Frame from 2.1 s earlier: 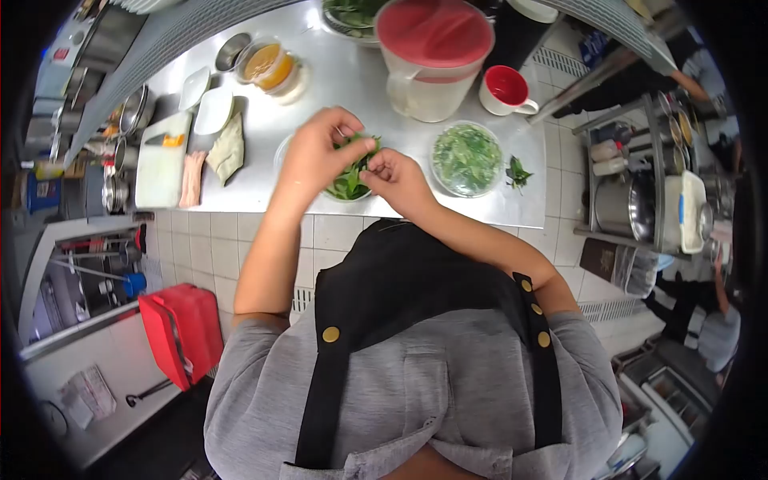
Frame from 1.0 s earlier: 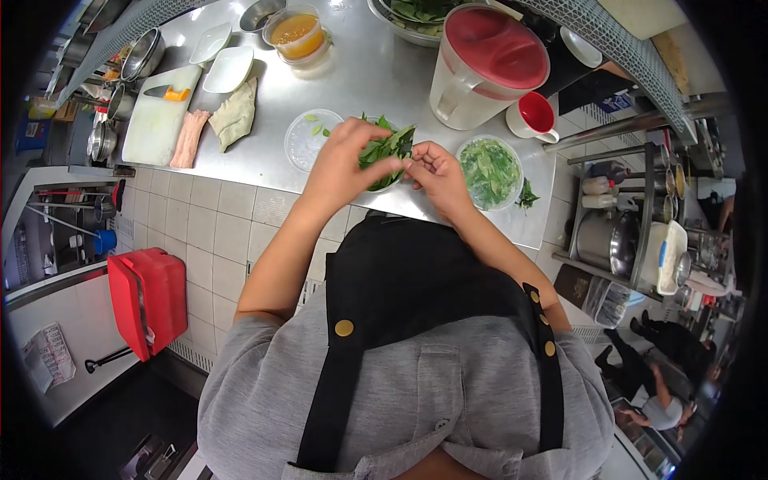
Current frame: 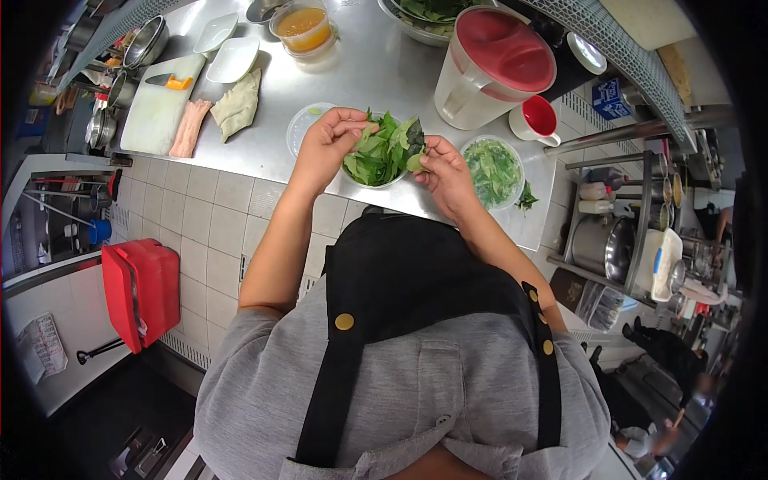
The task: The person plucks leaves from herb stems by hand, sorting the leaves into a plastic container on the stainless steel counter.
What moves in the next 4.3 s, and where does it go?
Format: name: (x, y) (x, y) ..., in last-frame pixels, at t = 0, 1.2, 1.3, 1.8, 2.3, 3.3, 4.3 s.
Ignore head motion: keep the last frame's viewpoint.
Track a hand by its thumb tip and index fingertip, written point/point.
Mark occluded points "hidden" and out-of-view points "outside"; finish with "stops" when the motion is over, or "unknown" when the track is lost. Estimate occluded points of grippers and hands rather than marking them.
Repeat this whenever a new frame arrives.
herb sprig with dark leaves: (410, 142) (428, 138) (423, 138) (387, 139) (386, 130) stops
green herb sprig: hidden hidden hidden hidden hidden (388, 127) (514, 167)
left hand: (362, 130)/(366, 117) (388, 144)/(379, 136) (382, 137)/(374, 134) (347, 118)/(350, 118) (356, 138)/(354, 116) (374, 121)/(372, 103) (495, 152)/(507, 137)
right hand: (420, 157)/(416, 142) (435, 154)/(434, 139) (430, 154)/(427, 140) (394, 150)/(405, 122) (396, 123)/(397, 120) (392, 144)/(398, 120) (556, 186)/(542, 188)

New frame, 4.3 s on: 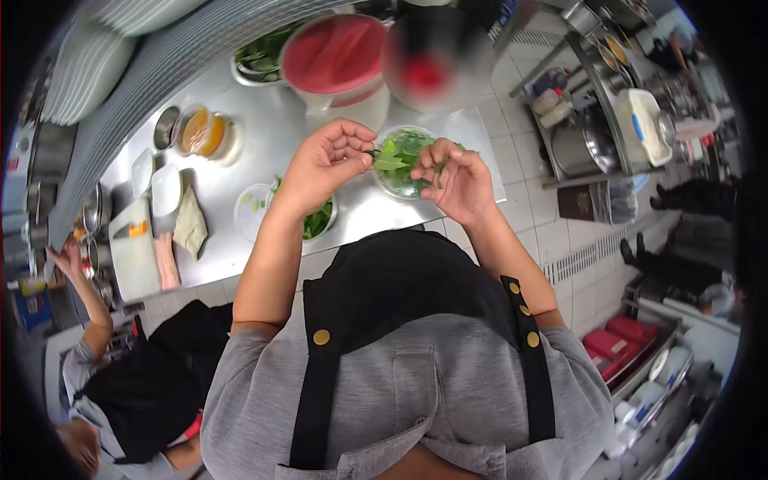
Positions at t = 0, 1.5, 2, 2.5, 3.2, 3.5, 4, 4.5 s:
green herb sprig: (396, 157) (480, 149) (394, 180) hidden hidden hidden hidden hidden
leafy green herb sprig: hidden hidden hidden hidden hidden hidden (300, 197) (390, 177)
left hand: (367, 158)/(372, 136) (478, 128)/(477, 123) (390, 175)/(384, 168) (279, 188)/(279, 179) (267, 195)/(267, 192) (254, 197)/(257, 196) (260, 189)/(261, 176) (377, 158)/(379, 144)
right hand: (452, 144)/(440, 155) (493, 148)/(495, 151) (433, 156)/(435, 160) (316, 197)/(320, 191) (298, 195)/(305, 192) (308, 202)/(314, 198) (323, 190)/(324, 189) (406, 194)/(404, 188)

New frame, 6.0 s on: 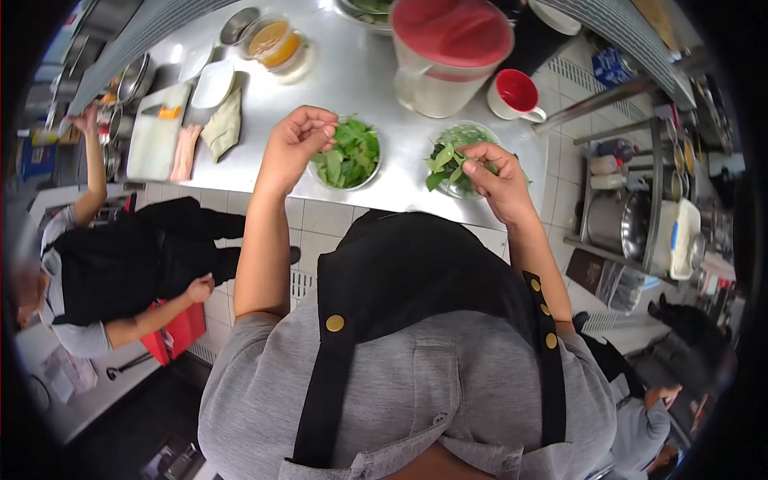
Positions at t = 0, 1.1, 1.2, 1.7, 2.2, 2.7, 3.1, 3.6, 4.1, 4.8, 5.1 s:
herb sprig with dark leaves: hidden hidden hidden hidden hidden (347, 129) (350, 129) (345, 130) (345, 139) (345, 150) (368, 146)
leafy green herb sprig: (448, 164) (347, 151) hidden hidden hidden hidden hidden hidden hidden hidden hidden
left hand: (332, 130)/(335, 119) (327, 152)/(328, 128) (323, 150)/(323, 128) (318, 146)/(314, 124) (328, 147)/(327, 136) (342, 160)/(338, 138) (329, 162)/(330, 144) (334, 141)/(332, 120) (326, 145)/(326, 126) (340, 154)/(342, 135) (355, 141)/(361, 127)
right hand: (463, 164)/(460, 158) (354, 162)/(355, 137) (353, 168)/(366, 132) (345, 150)/(349, 141) (355, 151)/(358, 147) (358, 139)/(360, 137) (360, 141)/(361, 138) (348, 153)/(355, 141) (353, 147)/(357, 146) (349, 154)/(344, 147) (379, 153)/(375, 143)

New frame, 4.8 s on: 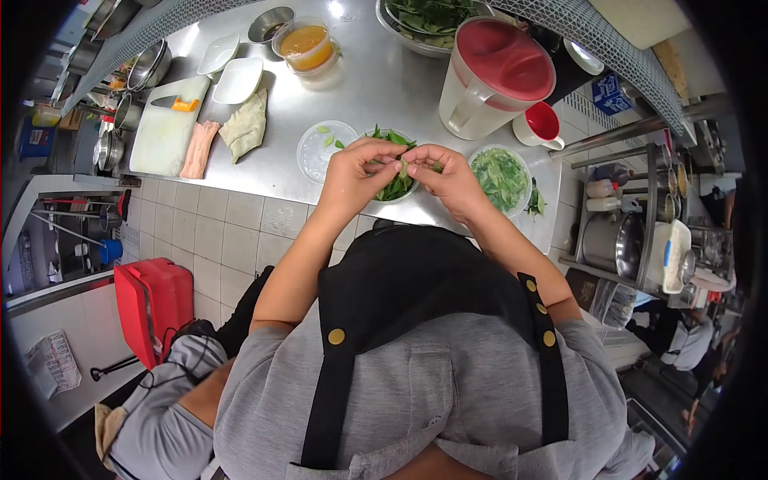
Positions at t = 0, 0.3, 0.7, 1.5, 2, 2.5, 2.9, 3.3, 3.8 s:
herb sprig with dark leaves: (402, 162) (423, 160) (517, 188) (578, 218) (577, 211) (571, 197) (548, 199) hidden hidden
left hand: (398, 166)/(403, 148) (413, 155)/(420, 142) (519, 190)/(524, 176) (577, 207)/(580, 197) (575, 207)/(581, 194) (567, 193)/(573, 182) (551, 190)/(557, 185) (568, 194)/(577, 175) (382, 152)/(381, 144)
right hand: (407, 167)/(401, 159) (435, 169)/(429, 159) (519, 199)/(518, 187) (578, 233)/(577, 225) (581, 227)/(579, 216) (587, 234)/(585, 222) (585, 231)/(584, 220) (568, 208)/(569, 199) (574, 195)/(557, 186)

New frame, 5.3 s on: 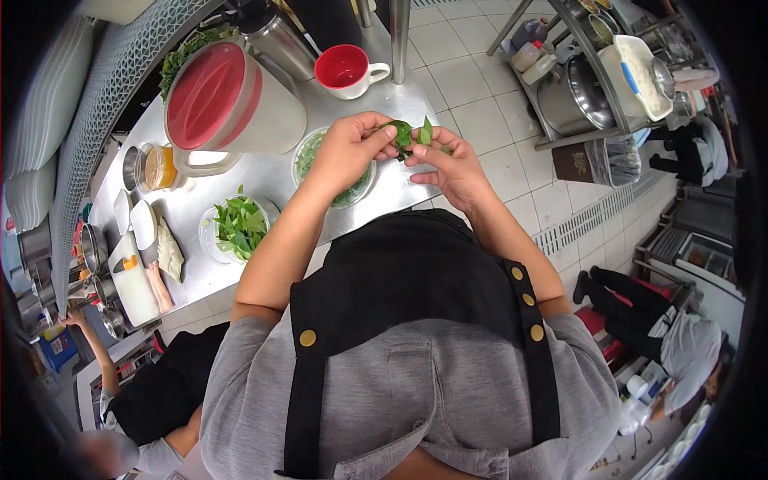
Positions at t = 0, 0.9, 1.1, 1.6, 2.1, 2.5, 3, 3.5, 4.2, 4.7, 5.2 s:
small herb sprig with bright leaves: (410, 134) (416, 129) (413, 124) (454, 113) (448, 126) (430, 139) (449, 125) (471, 112) (359, 130) (207, 227) (212, 237)
left hand: (396, 133)/(399, 131) (403, 144)/(399, 126) (406, 149)/(401, 126) (400, 136)/(401, 126) (392, 113)/(393, 108) (434, 124)/(438, 112) (412, 104)/(418, 90) (443, 128)/(451, 103) (284, 173)/(282, 163) (206, 234)/(196, 224) (220, 244)/(210, 238)
right hand: (416, 143)/(414, 139) (432, 122)/(428, 127) (411, 133)/(413, 134) (449, 119)/(452, 121) (442, 132)/(443, 132) (422, 145)/(421, 141) (448, 130)/(442, 132) (478, 112)/(467, 106) (360, 139)/(361, 136) (228, 218)/(220, 215) (225, 226)/(210, 231)

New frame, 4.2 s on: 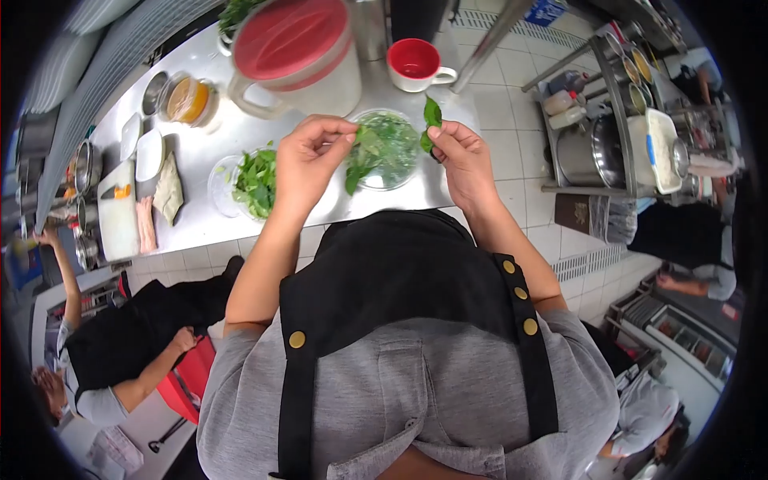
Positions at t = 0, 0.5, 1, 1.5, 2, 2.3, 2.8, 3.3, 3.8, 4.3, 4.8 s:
small herb sprig with bright leaves: (431, 121) (246, 167) (242, 181) hidden hidden hidden hidden hidden hidden hidden hidden
left hand: (349, 137)/(350, 127) (242, 174)/(234, 160) (241, 193)/(233, 182) (214, 192)/(213, 188) (232, 183)/(229, 173) (232, 187)/(231, 178) (227, 183)/(219, 175) (220, 176)/(218, 169) (297, 161)/(298, 155) (223, 160)/(221, 153) (251, 210)/(258, 195)
right hand: (430, 130)/(430, 128) (274, 164)/(268, 158) (261, 173)/(245, 173) (265, 182)/(267, 177) (237, 185)/(234, 177) (248, 185)/(252, 177) (249, 180)/(243, 169) (258, 166)/(246, 160) (373, 143)/(379, 137) (456, 134)/(461, 134) (264, 193)/(251, 179)

